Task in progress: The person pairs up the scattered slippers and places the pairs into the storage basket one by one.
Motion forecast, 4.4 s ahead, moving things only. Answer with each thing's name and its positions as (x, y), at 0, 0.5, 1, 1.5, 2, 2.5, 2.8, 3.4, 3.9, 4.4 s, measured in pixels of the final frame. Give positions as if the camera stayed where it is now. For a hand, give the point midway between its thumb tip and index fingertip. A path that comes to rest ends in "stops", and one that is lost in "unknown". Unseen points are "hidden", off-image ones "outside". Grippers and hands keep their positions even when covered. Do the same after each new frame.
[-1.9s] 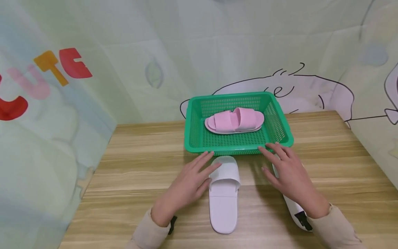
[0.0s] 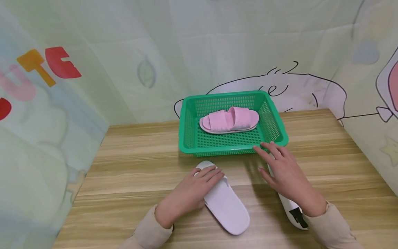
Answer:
white slipper: (223, 199) (218, 195) stops
white slipper: (286, 201) (286, 201) (286, 201) (286, 201) (286, 201) (290, 193) (290, 194) (284, 196) (284, 196) (281, 195)
left hand: (205, 183) (204, 189) (204, 190) (204, 191) stops
right hand: (248, 157) (248, 157) (247, 157) (249, 158) (260, 172) (267, 174) (266, 172) (272, 171) (280, 189) (277, 187)

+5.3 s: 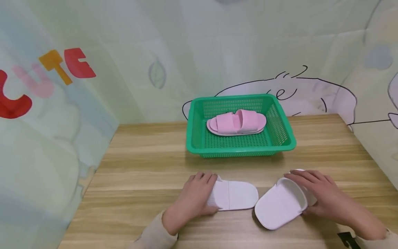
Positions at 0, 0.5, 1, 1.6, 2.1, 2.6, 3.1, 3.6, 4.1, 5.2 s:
white slipper: (223, 195) (220, 192) (222, 192) (221, 194) (218, 193) (215, 195) (217, 198) (221, 200) (223, 201) (229, 202)
white slipper: (285, 200) (283, 198) (280, 194) (275, 193) (271, 193) (266, 195) (262, 197) (260, 199) (257, 199) (254, 198)
left hand: (209, 191) (206, 187) (211, 188) (214, 191) (213, 190) (214, 191) (218, 193) (222, 195) (225, 198) (229, 199)
right hand: (283, 192) (282, 193) (281, 193) (275, 192) (270, 192) (265, 193) (263, 194) (258, 196) (254, 196) (245, 200)

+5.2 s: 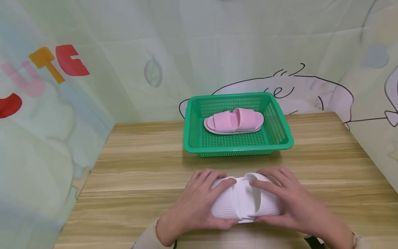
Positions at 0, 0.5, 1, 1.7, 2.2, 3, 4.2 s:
white slipper: (228, 202) (229, 204) (230, 205) (233, 207) (235, 204) (246, 204) (248, 205)
white slipper: (253, 199) (253, 200) (251, 201) (252, 204) (256, 203) (267, 204) (268, 205)
left hand: (228, 199) (229, 202) (231, 205) (234, 206) (230, 198) (209, 172) (199, 162)
right hand: (244, 200) (243, 203) (241, 205) (240, 207) (248, 206) (260, 207) (262, 208)

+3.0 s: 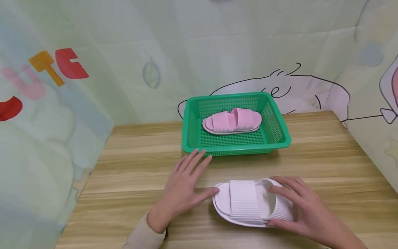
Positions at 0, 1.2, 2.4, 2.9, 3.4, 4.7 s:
white slipper: (244, 203) (246, 204) (247, 171) (245, 151) (237, 138) (227, 131)
white slipper: (265, 203) (266, 204) (268, 171) (266, 150) (257, 137) (242, 129)
left hand: (208, 171) (198, 162) (194, 161) (195, 161) (195, 161) (199, 161)
right hand: (258, 206) (260, 207) (265, 174) (262, 155) (250, 139) (235, 130)

